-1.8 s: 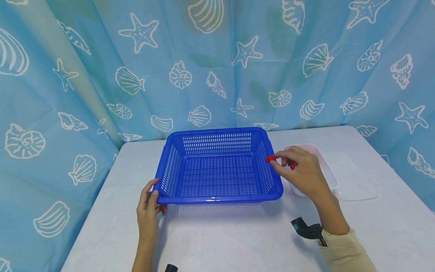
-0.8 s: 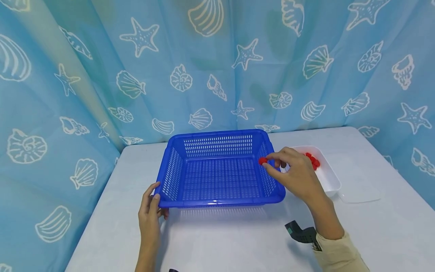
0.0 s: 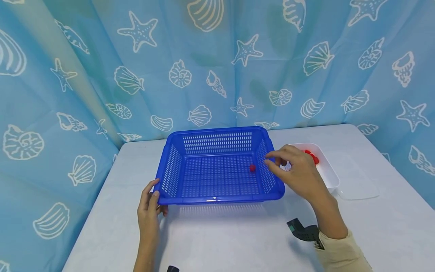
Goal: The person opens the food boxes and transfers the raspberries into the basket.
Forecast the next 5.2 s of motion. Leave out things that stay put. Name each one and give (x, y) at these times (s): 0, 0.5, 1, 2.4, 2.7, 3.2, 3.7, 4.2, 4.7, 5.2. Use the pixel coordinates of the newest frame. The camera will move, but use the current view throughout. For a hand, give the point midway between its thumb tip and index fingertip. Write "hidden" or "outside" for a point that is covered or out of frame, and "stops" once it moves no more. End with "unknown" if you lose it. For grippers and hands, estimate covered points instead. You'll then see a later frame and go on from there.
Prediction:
red raspberry: hidden hidden hidden hidden hidden hidden hidden (308, 160) (304, 156) (299, 151)
right hand: (268, 160) (282, 155) (296, 152) (307, 160) (306, 162) (305, 165) (304, 166) (308, 164) (307, 158) (303, 152)

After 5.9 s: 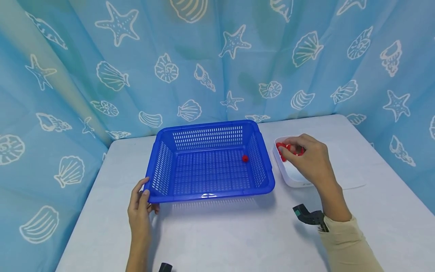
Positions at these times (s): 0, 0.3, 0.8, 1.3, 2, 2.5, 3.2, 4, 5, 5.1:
red raspberry: (279, 145) (276, 146) (268, 150) (262, 154) (249, 185) stops
right hand: (283, 146) (278, 147) (271, 152) (265, 155) (258, 159) (278, 148) (293, 147) (291, 154) (286, 158) (286, 158)

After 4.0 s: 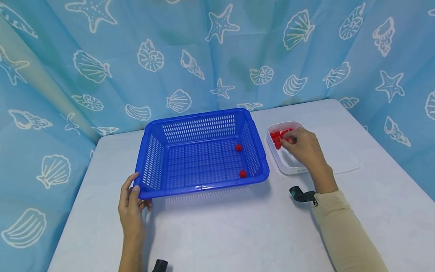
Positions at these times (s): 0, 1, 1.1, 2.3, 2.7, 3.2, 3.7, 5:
red raspberry: hidden hidden hidden (282, 135) (281, 134) (276, 133) (270, 135) (242, 162)
right hand: (285, 140) (280, 145) (280, 146) (286, 138) (285, 135) (282, 134) (275, 135) (260, 145)

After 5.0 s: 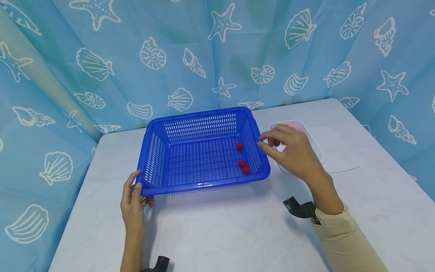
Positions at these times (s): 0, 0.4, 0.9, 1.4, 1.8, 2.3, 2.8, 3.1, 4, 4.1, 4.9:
right hand: (261, 143) (268, 138) (283, 132) (293, 133) (292, 135) (291, 139) (290, 140) (289, 141) (288, 144) (289, 143) (292, 137)

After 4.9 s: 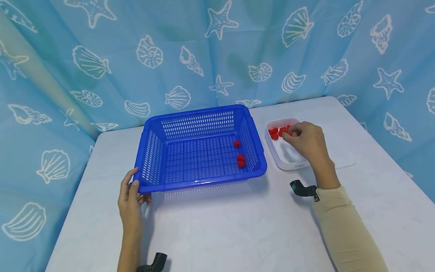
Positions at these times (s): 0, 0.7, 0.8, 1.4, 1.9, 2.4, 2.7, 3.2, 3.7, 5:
red raspberry: (284, 131) (277, 126) (275, 127) (267, 131) (260, 134) (252, 137) (248, 139) (214, 176) stops
right hand: (288, 135) (283, 131) (282, 131) (274, 134) (267, 136) (260, 141) (255, 144) (252, 144) (261, 138) (284, 130)

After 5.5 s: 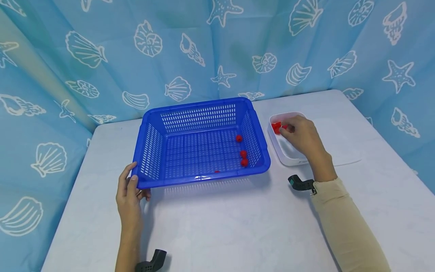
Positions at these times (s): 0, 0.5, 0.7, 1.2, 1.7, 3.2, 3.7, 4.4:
red raspberry: hidden hidden hidden (285, 129) (279, 131) (272, 120) (262, 125) (222, 152)
right hand: (282, 128) (282, 132) (282, 132) (282, 133) (279, 134) (278, 124) (268, 129) (266, 130)

